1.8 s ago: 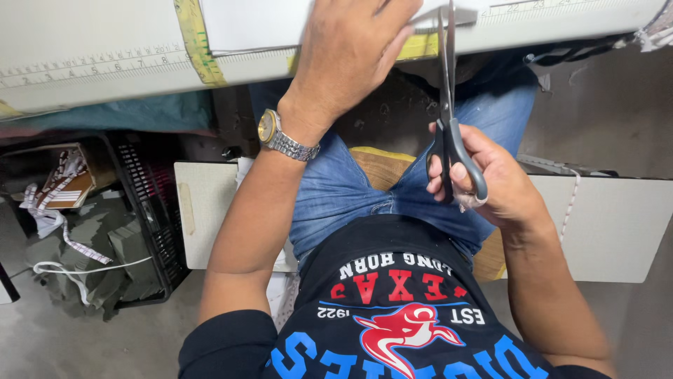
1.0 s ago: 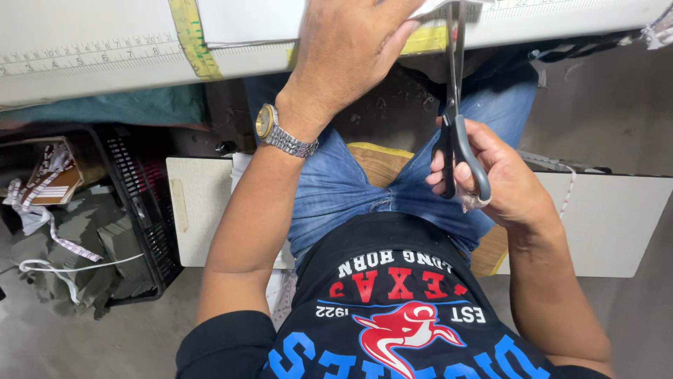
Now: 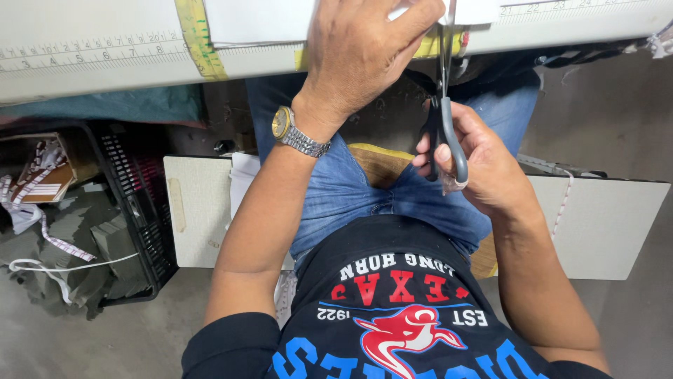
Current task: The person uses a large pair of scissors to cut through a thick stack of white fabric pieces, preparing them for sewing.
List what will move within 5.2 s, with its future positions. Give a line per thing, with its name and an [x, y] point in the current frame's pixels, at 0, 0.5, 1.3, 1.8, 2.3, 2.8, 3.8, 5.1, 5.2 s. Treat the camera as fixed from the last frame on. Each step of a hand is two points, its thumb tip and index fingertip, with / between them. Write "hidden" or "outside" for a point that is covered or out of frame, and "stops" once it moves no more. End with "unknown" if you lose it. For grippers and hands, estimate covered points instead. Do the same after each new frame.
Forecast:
large scissors with dark handles: [443, 93] [444, 88] [441, 81] [445, 76] outside hidden hidden outside outside
white fabric strip: [297, 17] [296, 21] [297, 18] outside outside outside outside outside outside
left hand: [419, 18]/[433, 10] [418, 14]/outside [417, 14]/[439, 6] [417, 5]/[424, 10] [437, 11]/[437, 9] outside outside outside outside
right hand: [440, 153]/[429, 110] [438, 147]/[432, 103] [431, 138]/[427, 93] [427, 139]/[422, 104] [663, 94]/outside unknown

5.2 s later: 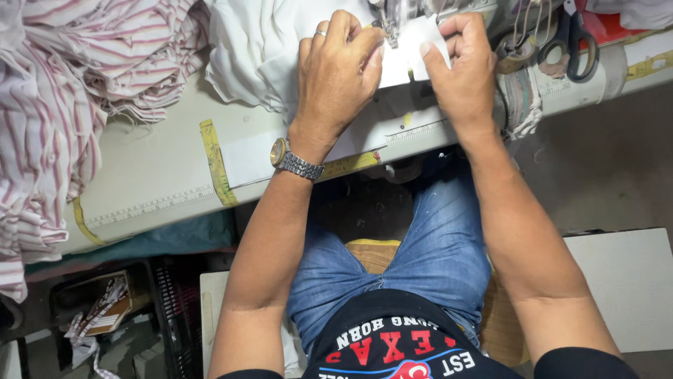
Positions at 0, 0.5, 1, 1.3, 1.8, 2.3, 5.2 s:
white fabric strip: [261, 156] [261, 156] [298, 154] [334, 73] [385, 63] [367, 49] hidden
left hand: [378, 50]/[378, 42] [234, 143]/[216, 130] [234, 163]/[226, 162] [235, 63]/[229, 55] [372, 58]/[371, 56] [362, 39]/[359, 30] [275, 310]/[290, 287]
right hand: [426, 45]/[443, 34] [415, 113]/[414, 106] [358, 132]/[361, 121] [418, 75]/[425, 61] [428, 48]/[437, 37] [421, 47]/[439, 45] [377, 222]/[370, 232]

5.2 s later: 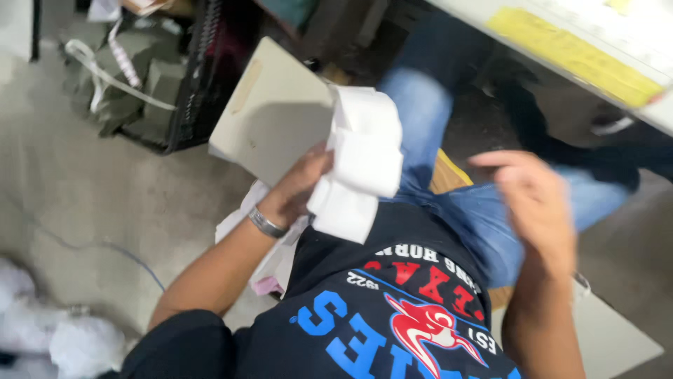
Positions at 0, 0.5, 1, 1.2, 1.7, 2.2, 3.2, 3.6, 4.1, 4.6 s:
thick stack of white fabric strips: [360, 163] [487, 166] [483, 120] [484, 120] [469, 136] [479, 123] [465, 137] [460, 121] [473, 130] hidden
thin stack of white fabric strips: hidden hidden hidden hidden hidden hidden hidden hidden [564, 207] [591, 163]
left hand: [344, 153]/[365, 139] [473, 205]/[472, 175] [474, 150]/[479, 102] [476, 153]/[480, 105] [455, 118]/[458, 92] [468, 112]/[464, 88] [461, 167]/[468, 119] [559, 179]/[560, 178] [602, 223]/[590, 232] [664, 163]/outside
right hand: [519, 154]/[491, 155] [506, 150]/[503, 127] [485, 172]/[498, 135] [492, 164]/[548, 105] [478, 158]/[528, 115] [491, 143]/[500, 102] [519, 172]/[560, 143] [542, 183]/[589, 165] [543, 181]/[553, 164] [499, 168]/[499, 162]

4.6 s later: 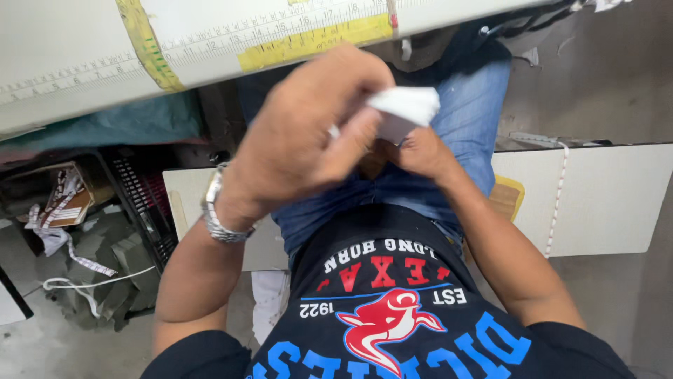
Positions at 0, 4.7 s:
thin stack of white fabric strips: [402, 108] outside
left hand: [372, 116]/[379, 99] outside/[179, 18]
right hand: [376, 143]/[376, 137] outside

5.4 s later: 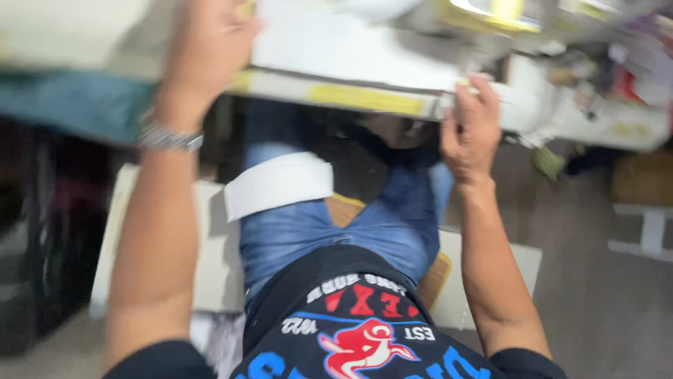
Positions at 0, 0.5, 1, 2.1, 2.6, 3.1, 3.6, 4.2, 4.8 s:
large scissors with dark handles: hidden [602, 73] hidden [429, 166] [419, 169] [418, 153] [421, 134] [431, 131] [590, 120]
thin stack of white fabric strips: [352, 53] [360, 60] [360, 60] hidden hidden hidden [347, 69] [382, 57] [405, 59]
left hand: [261, 21]/[234, 27] [227, 48]/[223, 42] [315, 105]/[318, 100] unknown
right hand: [458, 109]/[461, 88] [607, 86]/[612, 82] unknown

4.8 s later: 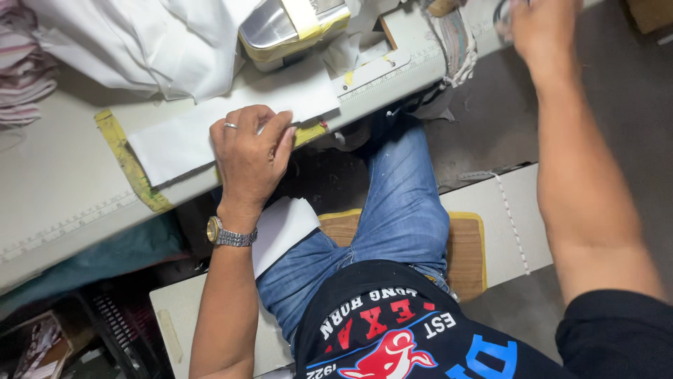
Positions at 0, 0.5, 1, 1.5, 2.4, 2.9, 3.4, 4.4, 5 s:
large scissors with dark handles: [503, 17] hidden hidden hidden outside stops
thin stack of white fabric strips: [231, 116] [201, 139] stops
white fabric strip: hidden hidden [222, 129] [263, 128] [331, 24] [284, 6] hidden hidden hidden
white fabric strip: hidden hidden hidden hidden hidden hidden [209, 132] [275, 120] [330, 31]
left hand: [289, 129]/[289, 120] [116, 171]/[96, 164] [143, 167]/[138, 169] [214, 193]/[212, 192] [304, 23]/[305, 12] [250, 8]/outside unknown
right hand: [513, 16]/[532, 21] [403, 67]/[401, 68] [306, 106]/[310, 101] [309, 111]/[287, 75] [365, 9]/outside [357, 17]/outside [293, 101]/[295, 97] [312, 95]/[303, 73] [364, 16]/outside

